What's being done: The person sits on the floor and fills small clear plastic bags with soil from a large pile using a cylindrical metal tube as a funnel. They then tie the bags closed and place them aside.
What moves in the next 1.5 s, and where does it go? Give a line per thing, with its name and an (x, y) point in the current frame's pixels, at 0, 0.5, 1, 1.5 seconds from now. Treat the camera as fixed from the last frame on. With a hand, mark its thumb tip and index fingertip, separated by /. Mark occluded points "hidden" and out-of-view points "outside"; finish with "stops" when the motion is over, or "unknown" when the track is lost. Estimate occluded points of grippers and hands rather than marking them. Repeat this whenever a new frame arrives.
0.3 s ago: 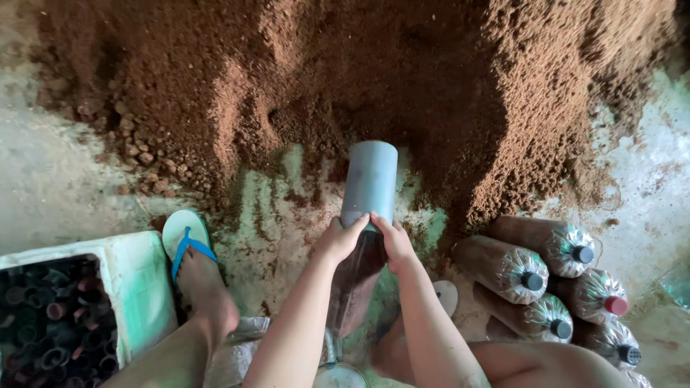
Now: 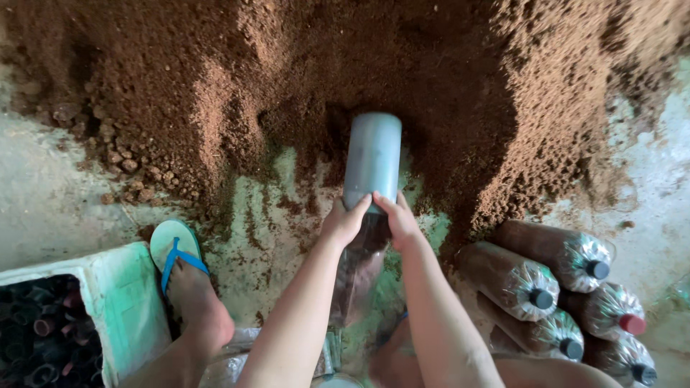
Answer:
gray cylindrical tube: (373, 160) (377, 140) (379, 132) (381, 109)
open clear plastic bag of soil: (357, 272) (360, 250) (362, 244) (363, 231)
left hand: (372, 195)/(347, 202) (372, 173)/(353, 181) (379, 178)/(355, 172) (381, 159)/(356, 142)
right hand: (371, 189)/(381, 185) (363, 168)/(385, 163) (366, 169)/(385, 149) (367, 153)/(395, 123)

